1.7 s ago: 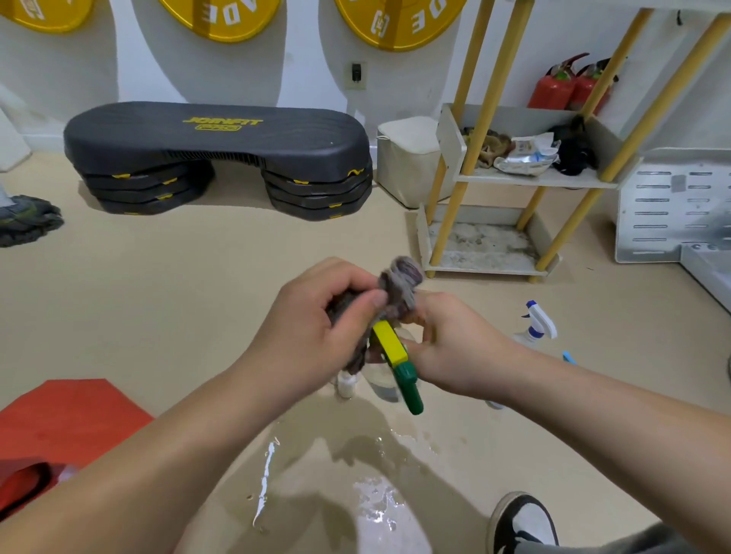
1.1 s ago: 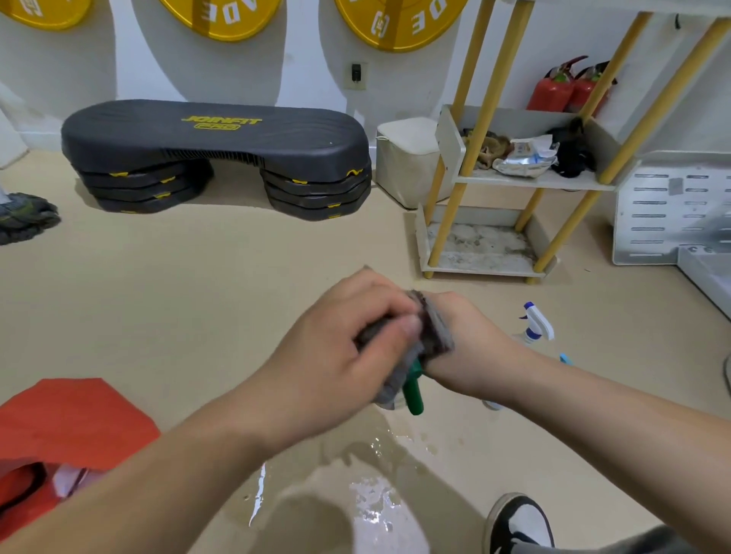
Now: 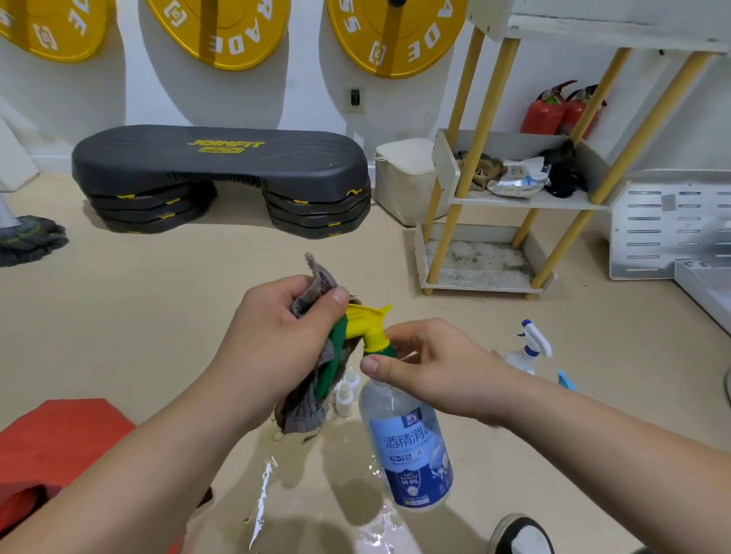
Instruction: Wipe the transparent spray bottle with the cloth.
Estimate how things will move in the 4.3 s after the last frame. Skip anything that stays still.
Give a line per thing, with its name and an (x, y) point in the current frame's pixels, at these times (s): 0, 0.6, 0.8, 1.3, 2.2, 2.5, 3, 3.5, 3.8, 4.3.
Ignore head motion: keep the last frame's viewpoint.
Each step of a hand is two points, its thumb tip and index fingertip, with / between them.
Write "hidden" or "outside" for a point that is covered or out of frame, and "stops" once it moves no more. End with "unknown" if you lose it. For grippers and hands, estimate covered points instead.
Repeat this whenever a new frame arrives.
transparent spray bottle with yellow-green trigger: (401, 425) (412, 429) (430, 432) (418, 427) (413, 407) (417, 385) (420, 375) (399, 372) (416, 373) (415, 337)
gray striped cloth: (314, 360) (370, 341) (340, 376) (353, 376) (342, 318) (306, 297) (397, 333) (360, 382) (388, 318) (419, 338)
left hand: (338, 287)/(341, 310) (373, 326)/(378, 313) (348, 337)/(369, 325) (362, 347)/(371, 345) (320, 268)/(323, 285) (259, 245)/(267, 279) (383, 319)/(406, 331) (369, 321)/(389, 355) (416, 349)/(423, 309) (428, 360)/(415, 314)
right hand: (360, 358)/(369, 371) (374, 364)/(380, 368) (372, 370)/(383, 376) (384, 373)/(392, 379) (365, 342)/(381, 357) (402, 308)/(404, 327) (409, 298)/(414, 317) (393, 287)/(403, 314) (400, 288)/(412, 312) (402, 284)/(415, 312)

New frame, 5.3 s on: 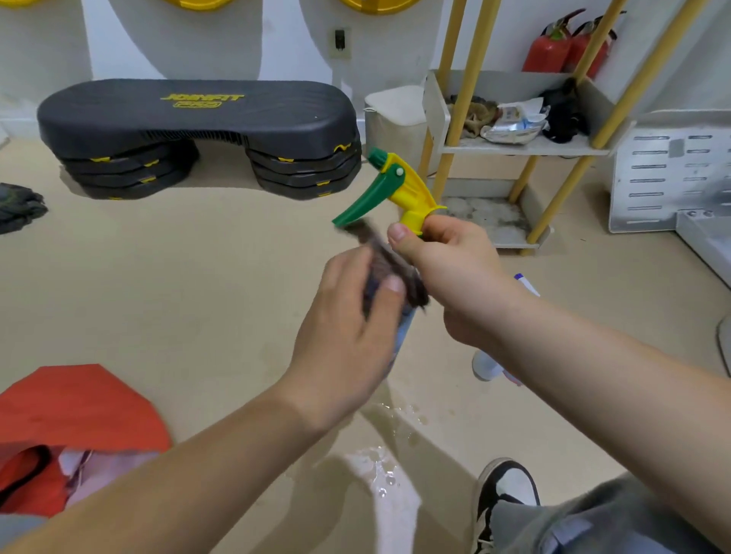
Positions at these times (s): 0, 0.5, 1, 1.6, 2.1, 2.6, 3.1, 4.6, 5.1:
transparent spray bottle with yellow-green trigger: (396, 299) (391, 277) (375, 272) (372, 299) (370, 287) (378, 277) (366, 299) (367, 304) (364, 296)
gray striped cloth: (388, 272) (370, 352) (325, 273) (328, 321) (321, 327) (333, 272) (348, 379) (355, 254) (342, 242)
left hand: (387, 275)/(398, 264) (342, 300)/(377, 306) (323, 276)/(347, 286) (328, 287)/(343, 313) (325, 289)/(343, 317) (333, 268)/(350, 275) (343, 293)/(366, 317) (347, 261)/(370, 257) (334, 260)/(356, 261)
right hand: (391, 223)/(399, 252) (410, 203)/(405, 217) (397, 185)/(392, 212) (398, 211)/(398, 237) (404, 206)/(405, 233) (414, 204)/(413, 234) (399, 228)/(399, 245) (387, 216)/(377, 242) (395, 210)/(386, 231)

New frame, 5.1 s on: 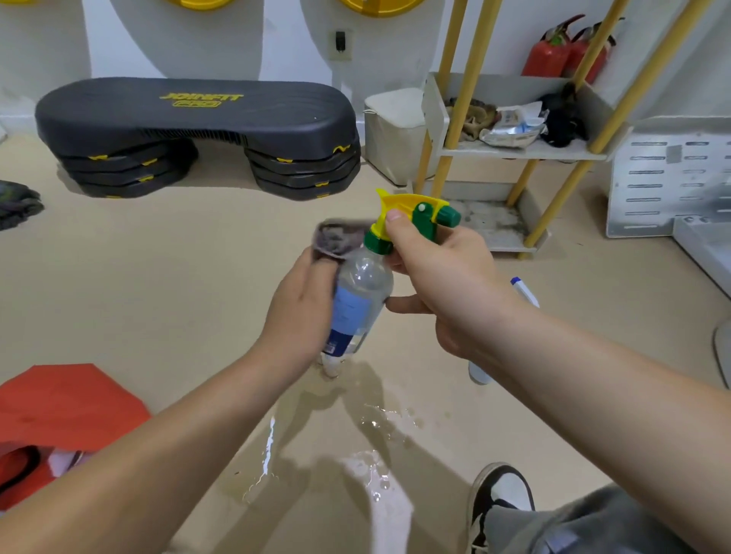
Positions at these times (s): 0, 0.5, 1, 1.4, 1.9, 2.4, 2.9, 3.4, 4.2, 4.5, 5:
transparent spray bottle with yellow-green trigger: (359, 297) (360, 288) (367, 276) (378, 273) (397, 257) (370, 285) (394, 250) (366, 301) (379, 325) (411, 334) (435, 346)
gray striped cloth: (338, 242) (322, 258) (320, 269) (348, 333) (372, 264) (340, 360) (331, 263) (350, 261) (332, 300) (363, 319) (408, 306)
left hand: (329, 261)/(352, 261) (326, 262)/(350, 273) (322, 275)/(345, 280) (334, 286)/(353, 287) (386, 302)/(377, 237) (326, 291)/(352, 310) (368, 294)/(352, 232) (369, 276)/(371, 260) (351, 260)/(375, 262) (359, 271)/(396, 273) (432, 338)/(444, 276)
right hand: (391, 211)/(382, 233) (403, 204)/(394, 221) (418, 203)/(405, 218) (435, 210)/(420, 224) (409, 229)/(393, 237) (426, 221)/(415, 224) (405, 211)/(395, 231) (359, 223)/(368, 268) (371, 253)/(390, 273) (371, 251)/(413, 258) (371, 255)/(403, 259)

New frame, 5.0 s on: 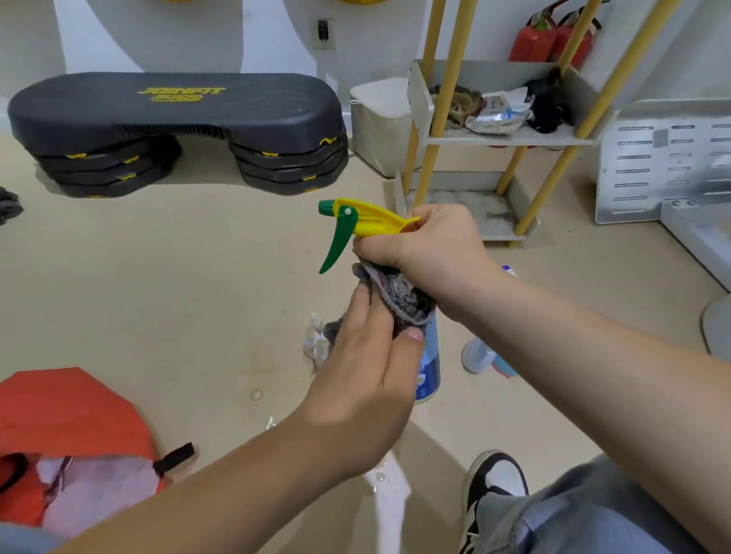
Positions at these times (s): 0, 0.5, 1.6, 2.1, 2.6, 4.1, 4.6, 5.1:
transparent spray bottle with yellow-green trigger: (420, 337) (368, 321) (367, 279) (363, 286) (358, 284) (366, 311) (358, 339) (412, 329)
gray striped cloth: (391, 297) (324, 315) (364, 284) (328, 353) (302, 297) (326, 274) (310, 319) (389, 313)
left hand: (414, 328)/(427, 265) (349, 267)/(379, 280) (390, 304)/(367, 269) (318, 281)/(349, 318) (309, 283)/(331, 296) (364, 253)/(361, 274) (338, 259)/(365, 284) (400, 301)/(402, 292)
right hand: (353, 246)/(387, 250) (348, 225)/(384, 241) (344, 226)/(379, 258) (386, 198)/(397, 239) (376, 209)/(381, 242) (366, 214)/(387, 251) (364, 208)/(354, 232) (368, 244)/(414, 259)

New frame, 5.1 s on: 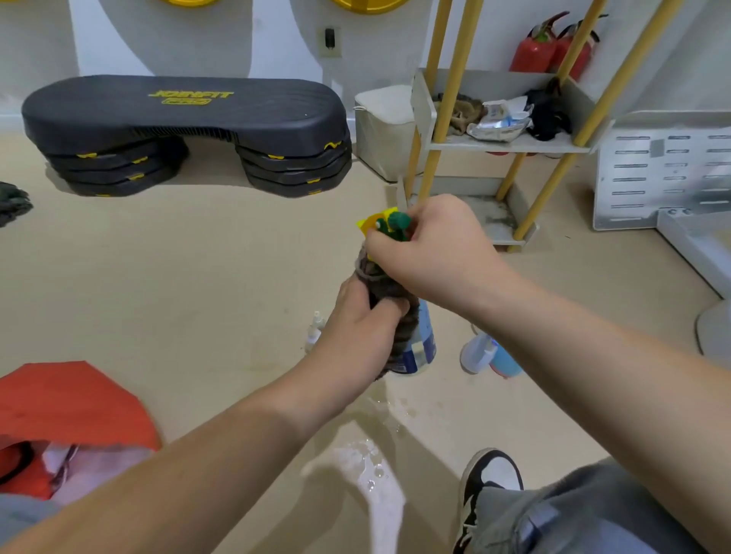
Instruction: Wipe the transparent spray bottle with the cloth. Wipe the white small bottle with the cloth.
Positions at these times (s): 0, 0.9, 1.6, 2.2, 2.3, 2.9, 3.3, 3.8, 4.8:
transparent spray bottle with yellow-green trigger: (413, 323) (461, 396) (506, 387) (496, 394) stops
gray striped cloth: (392, 305) (379, 394) (427, 395) (392, 407) (366, 400) (289, 365) (298, 405) (280, 394) (296, 371)
left hand: (403, 294)/(405, 285) (394, 349)/(398, 367) (445, 369)/(442, 381) (411, 375)/(412, 384) (383, 377)/(393, 378) (259, 349)/(277, 360) (306, 374)/(301, 378) (292, 367)/(277, 367) (292, 341)/(287, 342)
right hand: (374, 239)/(417, 253) (461, 340)/(477, 362) (511, 386)/(510, 388) (414, 401)/(408, 396) (383, 382)/(380, 381) (332, 328)/(336, 333) (336, 327)/(339, 339) (331, 360)/(339, 361) (327, 351)/(344, 347)

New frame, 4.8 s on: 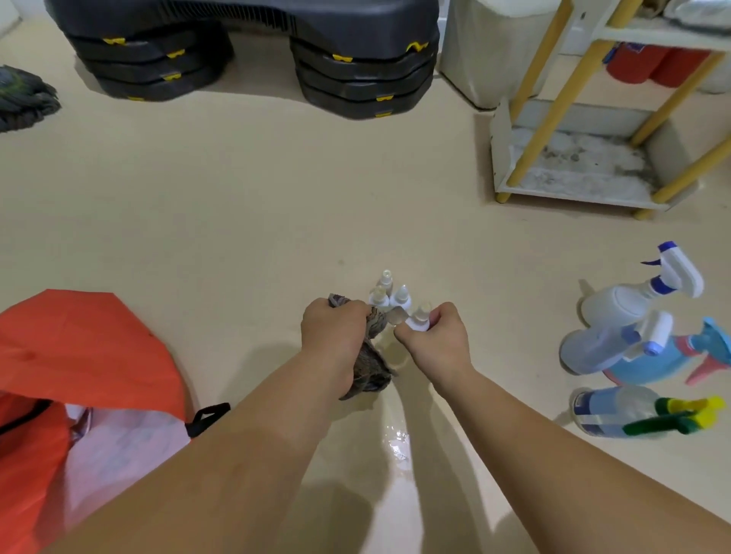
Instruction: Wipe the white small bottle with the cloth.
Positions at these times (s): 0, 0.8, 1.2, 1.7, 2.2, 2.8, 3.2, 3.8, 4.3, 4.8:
gray striped cloth: (365, 354) (510, 292) (511, 267) (531, 340) (521, 345) (606, 281) (545, 340) (630, 298) (543, 395) (466, 422)
small white bottle: (417, 323) (569, 393) (586, 400) (621, 288) (569, 301) (597, 281) (557, 211) (598, 172) (576, 181) (548, 232)
left hand: (362, 312)/(356, 312) (557, 187)/(580, 248) (556, 197)/(518, 285) (552, 200)/(580, 206) (690, 128)/(610, 134) (636, 143)/(673, 93) (530, 144)/(599, 146) (709, 217)/(646, 169) (478, 190)/(556, 233) (459, 265)/(497, 278)
right hand: (403, 327)/(426, 326) (538, 343)/(588, 372) (555, 311)/(610, 367) (579, 237)/(621, 267) (555, 289)/(534, 256) (580, 248)/(543, 237) (560, 239)/(522, 236) (583, 165)/(573, 150) (564, 150)/(571, 150) (657, 107)/(606, 138)

